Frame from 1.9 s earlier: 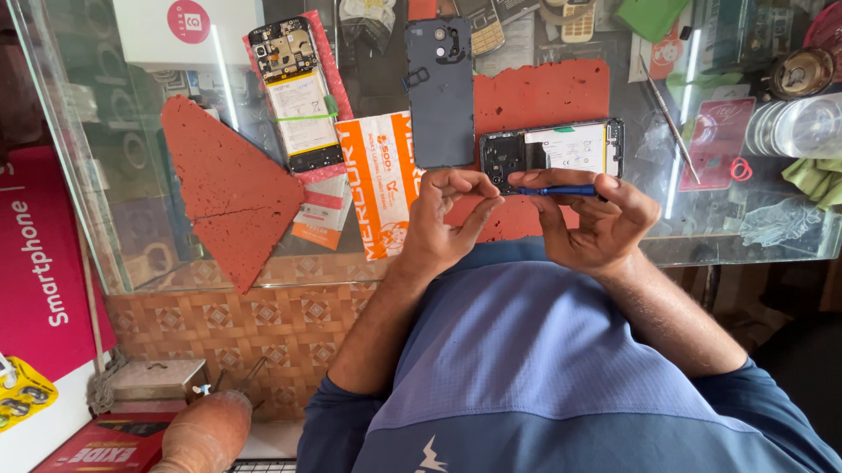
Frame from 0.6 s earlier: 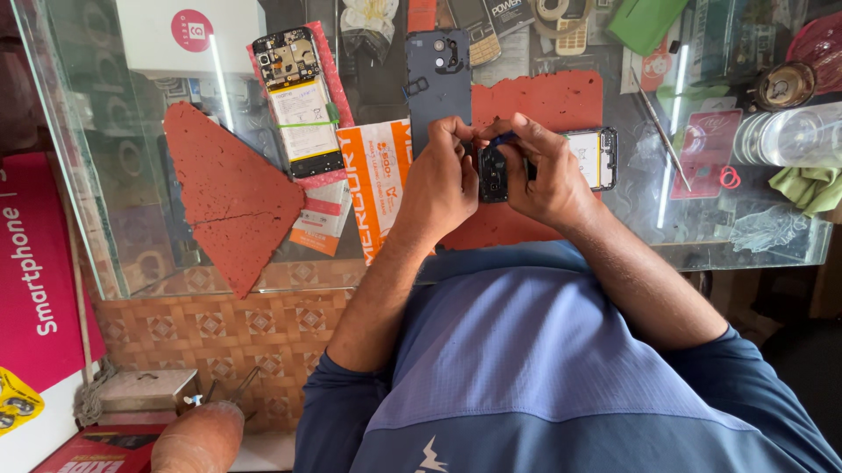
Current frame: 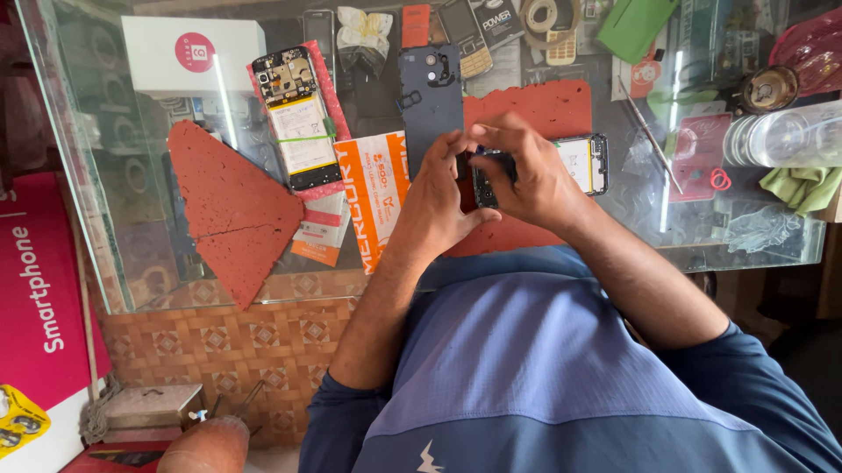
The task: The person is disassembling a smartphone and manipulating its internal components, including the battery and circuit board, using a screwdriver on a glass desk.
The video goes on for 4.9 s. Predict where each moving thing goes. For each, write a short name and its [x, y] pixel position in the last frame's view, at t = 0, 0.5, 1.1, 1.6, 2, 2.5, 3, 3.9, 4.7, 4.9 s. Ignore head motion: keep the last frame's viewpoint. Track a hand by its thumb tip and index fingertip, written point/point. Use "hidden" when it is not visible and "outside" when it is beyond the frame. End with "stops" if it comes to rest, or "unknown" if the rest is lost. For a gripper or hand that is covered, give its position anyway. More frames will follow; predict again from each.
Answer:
blue precision screwdriver: [482, 150] [472, 147] [475, 152] [683, 123] [674, 177] [653, 197] [607, 226] [533, 278] [594, 190] [617, 168]
opened black smartphone with white battery: [539, 171] [540, 171] [537, 172] [522, 174] stops
left hand: [500, 218]/[458, 135] [500, 216]/[448, 132] [498, 213]/[449, 129] [479, 212]/[459, 133] [571, 101]/[563, 98] [577, 113]/[566, 111] [511, 227]/[489, 202] [492, 259]/[465, 241] [562, 191]/[552, 163] [570, 175]/[585, 145]
right hand: [478, 160]/[487, 135] [478, 174]/[491, 147] [480, 166]/[488, 138] [641, 136]/[745, 116] [648, 180]/[729, 162] [627, 202]/[695, 183] [584, 232]/[672, 212] [507, 291]/[548, 294] [592, 198]/[625, 187] [618, 174]/[651, 153]

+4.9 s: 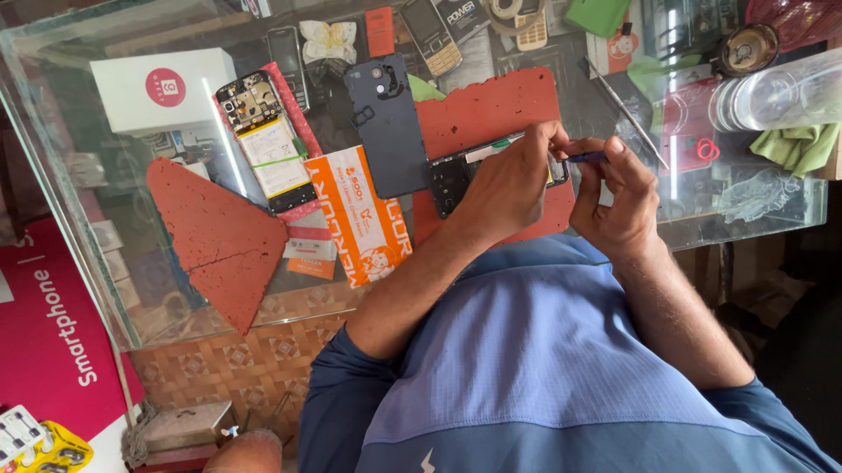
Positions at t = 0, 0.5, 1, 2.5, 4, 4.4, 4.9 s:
blue precision screwdriver: [587, 158] [593, 155] [599, 152] [565, 150] [689, 213] [652, 213] [538, 227]
left hand: [545, 166]/[554, 135] [549, 166]/[557, 135] [556, 169]/[554, 131] [545, 195]/[529, 128] [498, 186]/[478, 153] [480, 197]/[470, 184] [511, 242]/[510, 230]
right hand: [592, 161]/[615, 140] [593, 161]/[622, 138] [570, 154]/[636, 129] [562, 163]/[580, 146] [676, 213]/[685, 210] [648, 217]/[658, 210] [519, 236]/[534, 235]

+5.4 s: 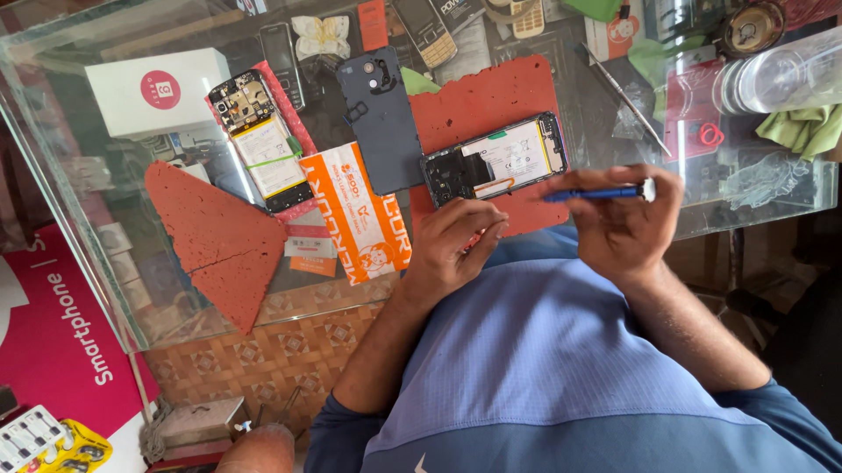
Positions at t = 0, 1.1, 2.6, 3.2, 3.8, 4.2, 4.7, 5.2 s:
blue precision screwdriver: [595, 193] [489, 238] [461, 209] [443, 222] [453, 218] [462, 207] [454, 210] [454, 207]
left hand: [501, 227]/[497, 223] [469, 217]/[462, 212] [431, 220]/[444, 207] [433, 226]/[443, 200] [454, 216]/[434, 182] [458, 212]/[422, 166] [464, 212]/[418, 162] [457, 210]/[418, 165]
right hand: [571, 193]/[615, 170] [485, 247]/[503, 259] [475, 208]/[469, 192] [474, 237]/[438, 229] [464, 223]/[445, 209] [449, 225]/[463, 190] [445, 223]/[450, 205] [437, 222]/[438, 188]

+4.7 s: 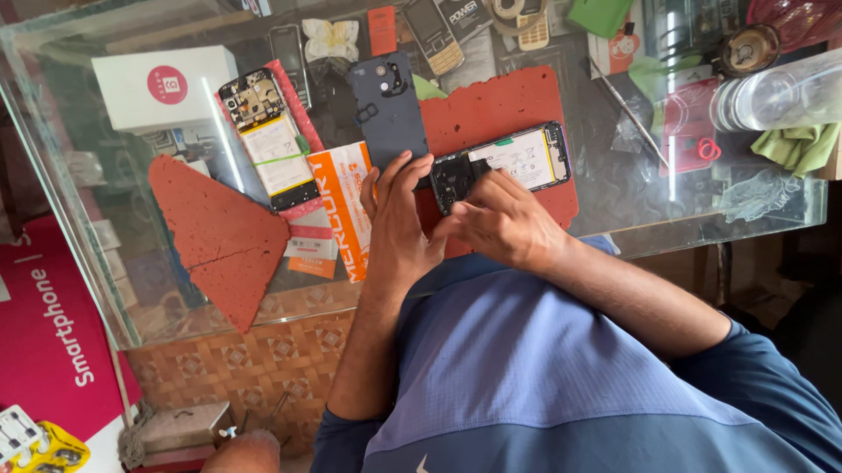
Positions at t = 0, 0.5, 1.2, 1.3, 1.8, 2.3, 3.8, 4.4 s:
blue precision screwdriver: [459, 213] [459, 210] [453, 219] [493, 207] [699, 147] [660, 149] [440, 178] [459, 241]
opened black smartphone with white battery: [500, 168] [500, 168] [500, 168] [500, 168] [500, 168] [500, 168] [375, 268] [433, 209]
left hand: [468, 215]/[425, 164] [461, 213]/[424, 168] [452, 208]/[421, 167] [459, 214]/[422, 165] [467, 219]/[434, 158] [480, 210]/[459, 184] [422, 271]/[414, 260] [445, 254]/[449, 249]
right hand: [449, 226]/[456, 207] [440, 225]/[444, 191] [455, 239]/[437, 222] [463, 226]/[443, 203] [677, 150]/[685, 154] [655, 157]/[673, 154] [451, 192]/[468, 180] [457, 257]/[464, 243]

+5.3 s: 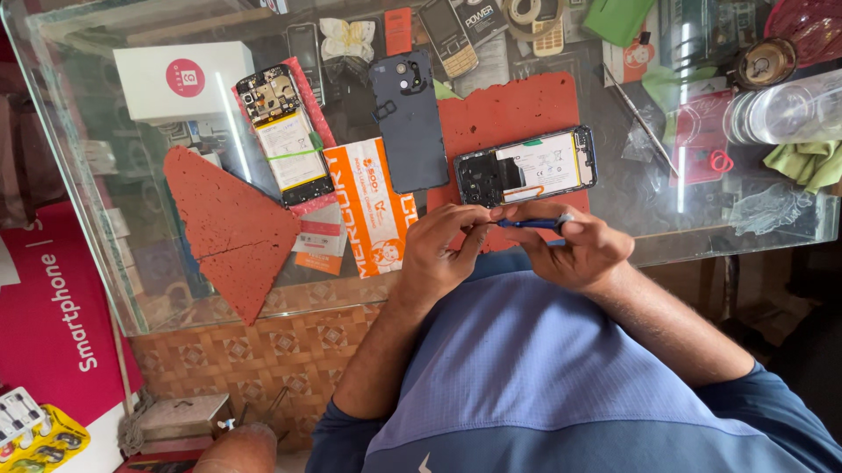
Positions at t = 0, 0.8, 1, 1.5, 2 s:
blue precision screwdriver: [529, 223] [491, 204] [479, 185] [487, 194] [479, 193]
left hand: [486, 224]/[484, 215] [471, 201]/[464, 199] [473, 195]/[460, 187] [446, 219]/[466, 202] [440, 220]/[460, 200]
right hand: [515, 232]/[563, 226] [482, 211]/[511, 209] [483, 190]/[500, 180] [490, 197]/[503, 191] [483, 198]/[492, 189]

